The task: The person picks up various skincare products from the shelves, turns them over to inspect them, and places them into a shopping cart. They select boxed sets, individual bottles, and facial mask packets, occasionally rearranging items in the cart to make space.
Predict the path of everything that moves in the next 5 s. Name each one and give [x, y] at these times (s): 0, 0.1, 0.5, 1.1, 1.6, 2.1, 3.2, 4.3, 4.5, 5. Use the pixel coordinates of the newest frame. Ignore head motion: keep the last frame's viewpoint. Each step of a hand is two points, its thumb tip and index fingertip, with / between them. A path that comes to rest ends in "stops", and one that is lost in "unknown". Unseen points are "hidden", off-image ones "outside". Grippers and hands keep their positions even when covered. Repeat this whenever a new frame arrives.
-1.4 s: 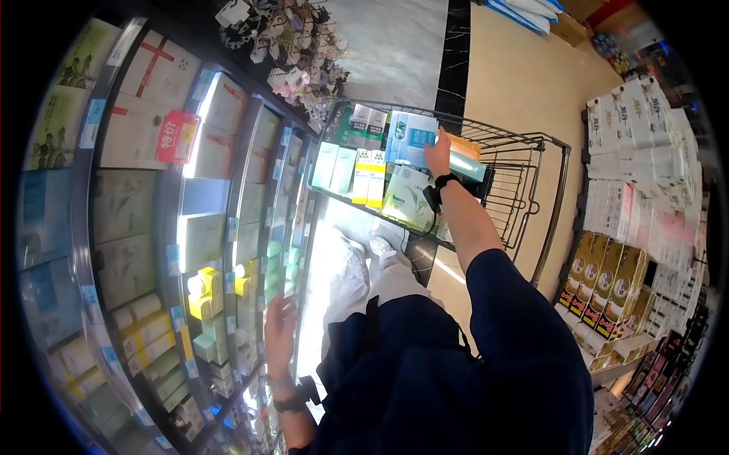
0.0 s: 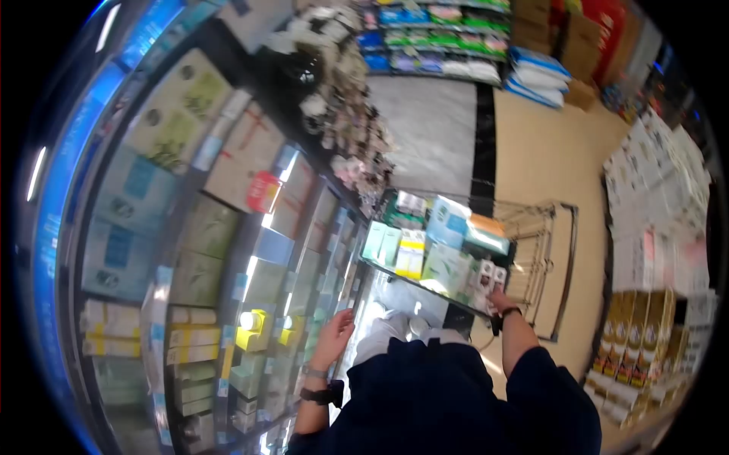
white and green facial mask boxes: [196, 89] [196, 89] [196, 89] [196, 89] [198, 85] [219, 70] [361, 174] [488, 291] [489, 291] [485, 280]
left hand: [352, 323]/[350, 308] [345, 319]/[343, 304] [297, 310]/[296, 295] [164, 253]/[163, 237] [153, 182]/[140, 170] [162, 179]/[145, 167] [318, 171]/[335, 163] [406, 272]/[407, 270] [394, 268]/[395, 265] [333, 275]/[334, 264]
right hand: [485, 292]/[485, 291] [483, 293]/[481, 295] [461, 244]/[458, 243] [200, 101]/[189, 87] [167, 103]/[147, 73] [194, 80]/[174, 72] [367, 115]/[371, 118] [500, 290]/[510, 281] [489, 285]/[511, 277] [474, 272]/[483, 261]

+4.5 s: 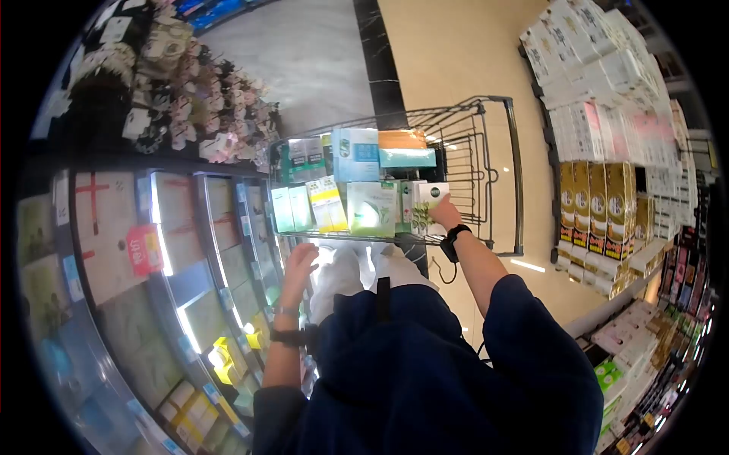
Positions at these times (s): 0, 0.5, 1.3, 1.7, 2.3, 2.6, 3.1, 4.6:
white and green facial mask boxes: [42, 298] [42, 298] [42, 298] [36, 295] hidden [54, 275] [279, 198] [324, 209]
left hand: [313, 249]/[314, 243] [255, 297]/[250, 285] [79, 362]/[64, 358] [72, 346]/[55, 343] [74, 348]/[54, 351] [78, 349]/[59, 336] [268, 226]/[261, 203] [316, 221]/[302, 209]
right hand: [428, 207]/[449, 189] [406, 200]/[412, 183] unknown

